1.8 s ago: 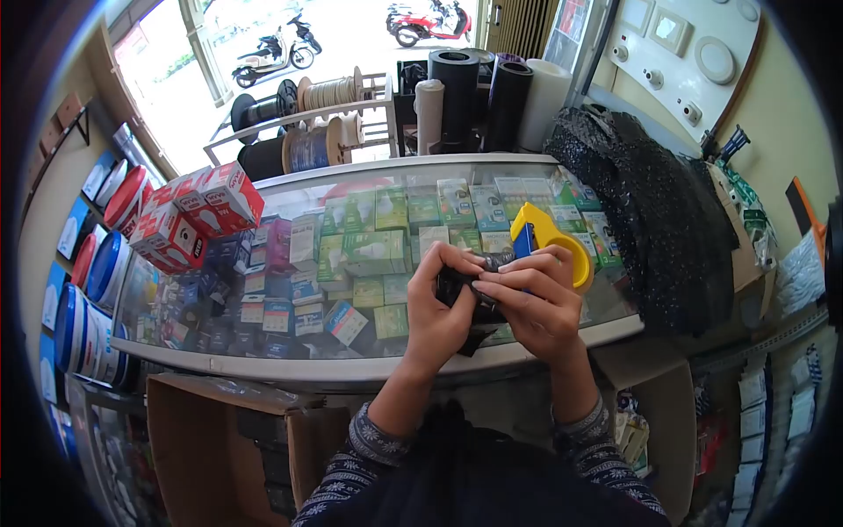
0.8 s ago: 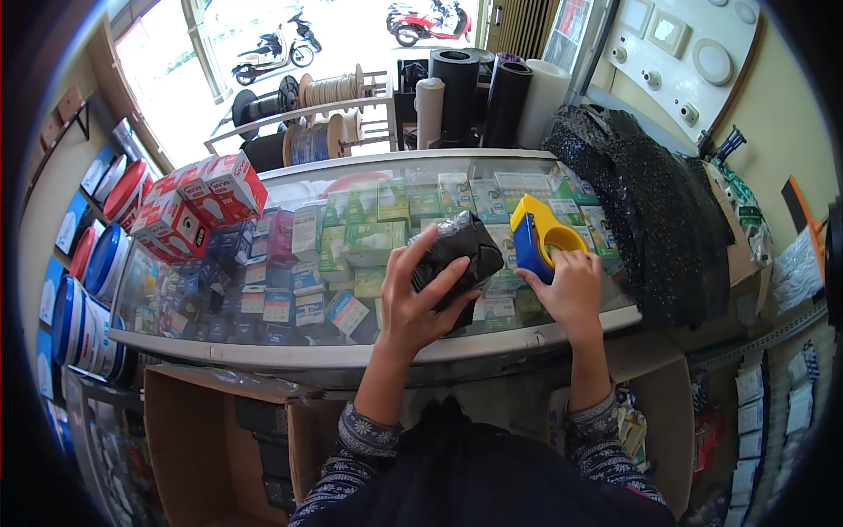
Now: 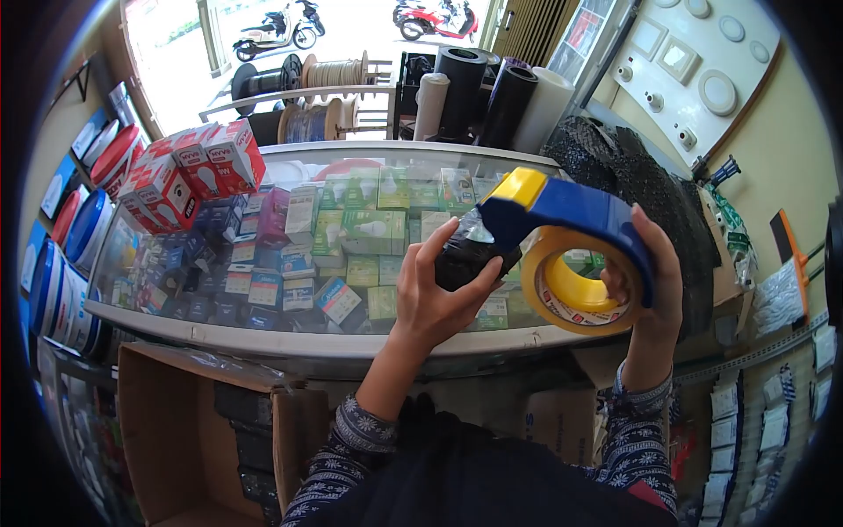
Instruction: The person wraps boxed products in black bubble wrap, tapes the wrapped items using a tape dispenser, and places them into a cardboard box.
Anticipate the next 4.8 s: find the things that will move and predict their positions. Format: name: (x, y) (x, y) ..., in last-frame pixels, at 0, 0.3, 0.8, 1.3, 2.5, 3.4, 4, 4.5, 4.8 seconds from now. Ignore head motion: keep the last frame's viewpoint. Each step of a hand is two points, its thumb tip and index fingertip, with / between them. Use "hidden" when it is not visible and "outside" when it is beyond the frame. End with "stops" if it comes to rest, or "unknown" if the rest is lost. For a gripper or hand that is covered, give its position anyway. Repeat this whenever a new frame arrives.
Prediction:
box wrapped in black bubble wrap: (472, 256) (460, 261) (468, 259) (480, 248) (484, 233) (451, 218) (484, 222) (452, 251) (502, 302)
blue and yellow tape dispenser: (573, 248) (556, 255) (571, 277) (601, 306) (593, 329) (561, 229) (582, 249) stops
left hand: (488, 277)/(499, 263) (484, 274)/(497, 267) (478, 282)/(499, 280) (481, 274)/(494, 259) (477, 264)/(527, 253) (423, 192)/(366, 167) (400, 237)/(415, 212) (485, 323)/(454, 253) (490, 326)/(476, 246)
right hand: (635, 209)/(606, 243) (605, 204)/(580, 243) (640, 240)/(601, 269) (674, 287)/(633, 308) (619, 328)/(600, 331) (532, 243)/(558, 247) (484, 277)/(508, 226) (521, 295)/(512, 207) (489, 277)/(436, 270)

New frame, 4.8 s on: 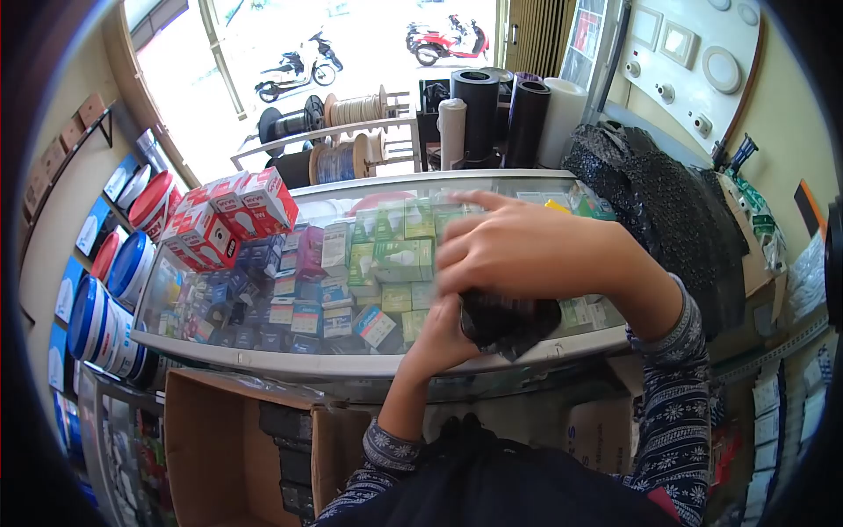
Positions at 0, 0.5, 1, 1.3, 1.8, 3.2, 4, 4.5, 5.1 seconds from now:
box wrapped in black bubble wrap: (507, 316) (482, 271) (489, 264) (473, 251) (496, 268) (485, 280) (490, 281) (494, 286) (502, 291)
left hand: (504, 340)/(484, 266) (502, 331)/(432, 237) (505, 329)/(431, 230) (498, 320)/(420, 233) (499, 336)/(446, 281) (484, 316)/(443, 279) (497, 326)/(448, 281) (509, 336)/(477, 292) (506, 313)/(496, 301)
right hand: (485, 294)/(437, 291) (491, 239)/(473, 219) (490, 225)/(464, 192) (528, 162)/(528, 124) (501, 322)/(502, 275) (494, 310)/(502, 269) (507, 339)/(515, 282) (507, 320)/(506, 290) (523, 304)/(531, 291)

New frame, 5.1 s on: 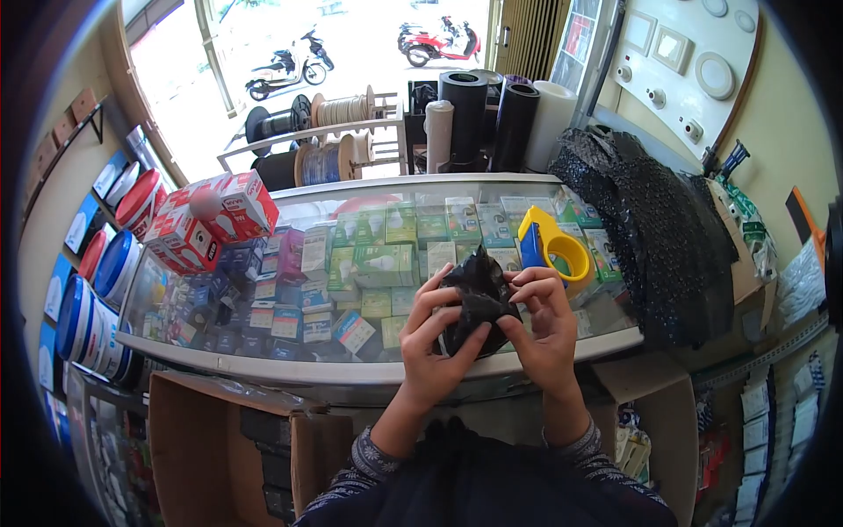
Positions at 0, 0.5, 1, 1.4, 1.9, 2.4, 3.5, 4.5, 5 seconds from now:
box wrapped in black bubble wrap: (477, 303) (483, 310) (494, 304) (488, 308) (494, 317) (490, 309) (451, 278) (477, 285) (478, 280)
blue and yellow tape dispenser: (553, 250) (553, 250) (553, 250) (553, 250) (553, 250) (553, 250) (564, 241) (566, 266) (591, 285)
left hand: (482, 325)/(471, 313) (492, 319)/(479, 298) (505, 329)/(496, 298) (512, 334)/(490, 291) (519, 348)/(486, 315) (513, 343)/(487, 293) (466, 299)/(458, 272) (487, 309)/(499, 284) (485, 308)/(496, 284)
right hand: (499, 318)/(507, 304) (492, 311)/(493, 290) (500, 268)/(492, 242) (503, 278)/(501, 264) (508, 340)/(502, 323) (507, 351)/(500, 327) (594, 217)/(581, 234) (621, 190)/(602, 236) (662, 234)/(622, 259)

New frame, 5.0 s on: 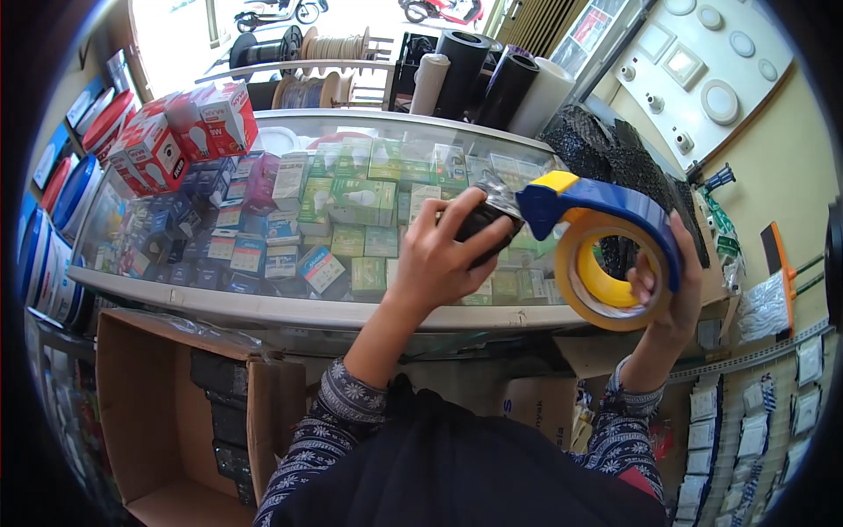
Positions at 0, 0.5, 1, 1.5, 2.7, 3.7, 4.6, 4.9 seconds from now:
box wrapped in black bubble wrap: (487, 221) (493, 223) (470, 212) (483, 202) (464, 126) (473, 171) (454, 201) (458, 216)
blue and yellow tape dispenser: (606, 245) (613, 272) (614, 305) (571, 292) (552, 222) (594, 282) (539, 222) (533, 225)
left hand: (487, 253)/(509, 228) (490, 254)/(513, 225) (486, 236)/(481, 193) (482, 240)/(510, 185) (450, 160)/(495, 128) (488, 201)/(491, 168) (473, 218)/(424, 135) (477, 235)/(435, 149)
right hand: (678, 212)/(640, 225) (685, 255)/(643, 263) (694, 304)/(662, 296) (622, 272)/(596, 275) (586, 222)/(581, 221) (650, 312)/(651, 284) (522, 246)/(548, 232) (514, 260)/(547, 233)

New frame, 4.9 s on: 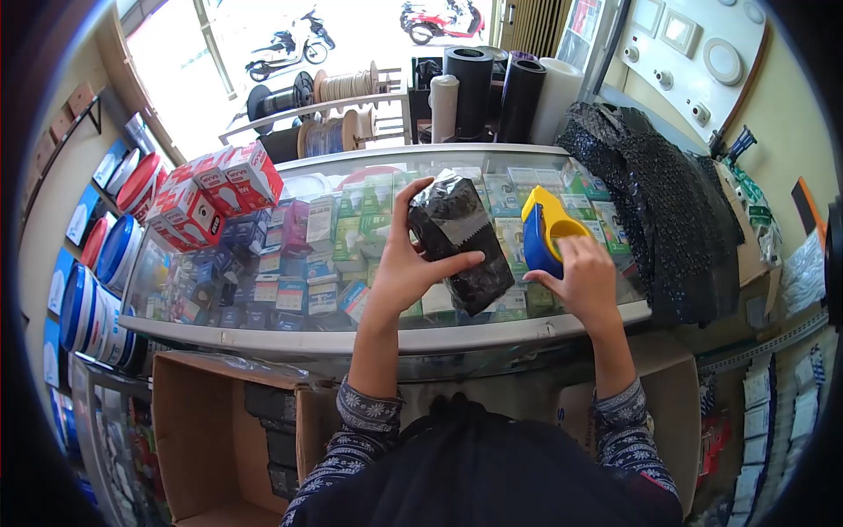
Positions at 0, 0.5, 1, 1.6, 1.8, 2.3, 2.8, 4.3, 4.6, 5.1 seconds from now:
box wrapped in black bubble wrap: (460, 242) (473, 277) (448, 288) (229, 407) (239, 417) (258, 406) (257, 407) (250, 401) stops
blue and yellow tape dispenser: (553, 233) (558, 233) (558, 233) (558, 233) (558, 233) (558, 233) (558, 233) (560, 240) (569, 234) (583, 229)
black bubble wrap sheet: hidden hidden hidden hidden hidden hidden hidden (703, 226) (686, 223) (666, 206)
left hand: (478, 258)/(430, 183) (481, 307)/(466, 211) (454, 308)/(412, 210) (215, 423)/(180, 406) (215, 427)/(206, 421) (238, 413)/(231, 412) (236, 411)/(232, 415) (582, 316)/(581, 261) (602, 296)/(581, 237) unknown
right hand: (530, 273)/(562, 240) (553, 356)/(482, 287) (515, 278)/(516, 204) (214, 381)/(208, 358) (215, 398)/(218, 386) (239, 385)/(235, 377) (240, 383)/(237, 375) (681, 282)/(688, 275) (719, 262)/(728, 273) (724, 223)/(731, 231)

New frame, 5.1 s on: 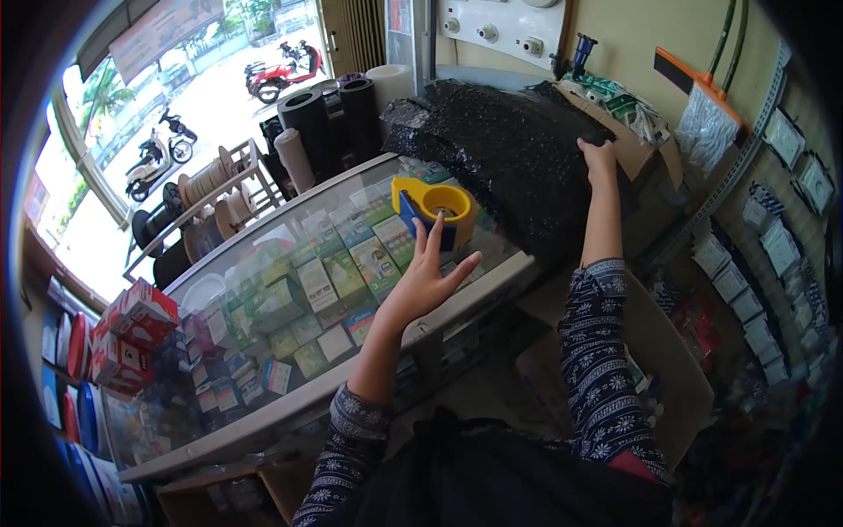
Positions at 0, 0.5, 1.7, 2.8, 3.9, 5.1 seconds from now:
black bubble wrap sheet: (507, 152) (436, 105) (295, 302) (291, 303) (291, 303) (322, 320)
red and white light bulb box: (153, 308) (153, 308) (153, 308) (157, 287) (302, 275) (298, 279)
right hand: (577, 133)/(591, 136) (451, 54)/(433, 42) (321, 277)/(318, 231) (355, 223)/(356, 188) (296, 257)/(306, 271) (346, 237)/(357, 244)

